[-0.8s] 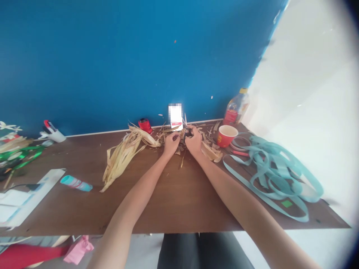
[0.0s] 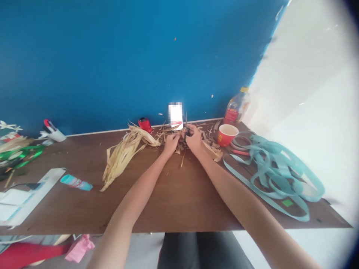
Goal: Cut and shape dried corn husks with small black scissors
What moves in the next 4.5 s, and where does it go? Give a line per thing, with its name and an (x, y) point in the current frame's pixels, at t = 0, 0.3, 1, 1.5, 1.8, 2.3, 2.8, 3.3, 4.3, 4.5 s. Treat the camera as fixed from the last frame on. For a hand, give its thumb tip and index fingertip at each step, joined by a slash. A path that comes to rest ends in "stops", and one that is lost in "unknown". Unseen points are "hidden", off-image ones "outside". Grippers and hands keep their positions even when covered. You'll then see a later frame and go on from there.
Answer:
small black scissors: (188, 132) (188, 132) (186, 133) (195, 127) (205, 123) (188, 129) (197, 124) (194, 127) stops
small dried corn husk strip: (182, 134) (181, 134) (180, 135) (174, 134) (175, 134) hidden hidden hidden hidden hidden
broad tan corn husk piece: (211, 151) (211, 151) (211, 151) (211, 151) (211, 151) (211, 152) (210, 154) (189, 138) (183, 137) (184, 137)
left hand: (179, 136)/(181, 140) (178, 135)/(179, 136) (179, 135)/(179, 135) (174, 134)/(175, 132) (175, 135)/(177, 133) (182, 140)/(185, 137) (204, 146)/(203, 145) (182, 136)/(184, 136) (182, 135)/(181, 133) (182, 136)/(184, 136)
right hand: (184, 134)/(186, 125) (184, 135)/(185, 126) (185, 137)/(185, 127) (199, 135)/(193, 129) (207, 132)/(206, 124) (188, 134)/(187, 131) (199, 131)/(197, 128) (192, 134)/(191, 127) (193, 138)/(188, 130) (192, 137)/(188, 131)

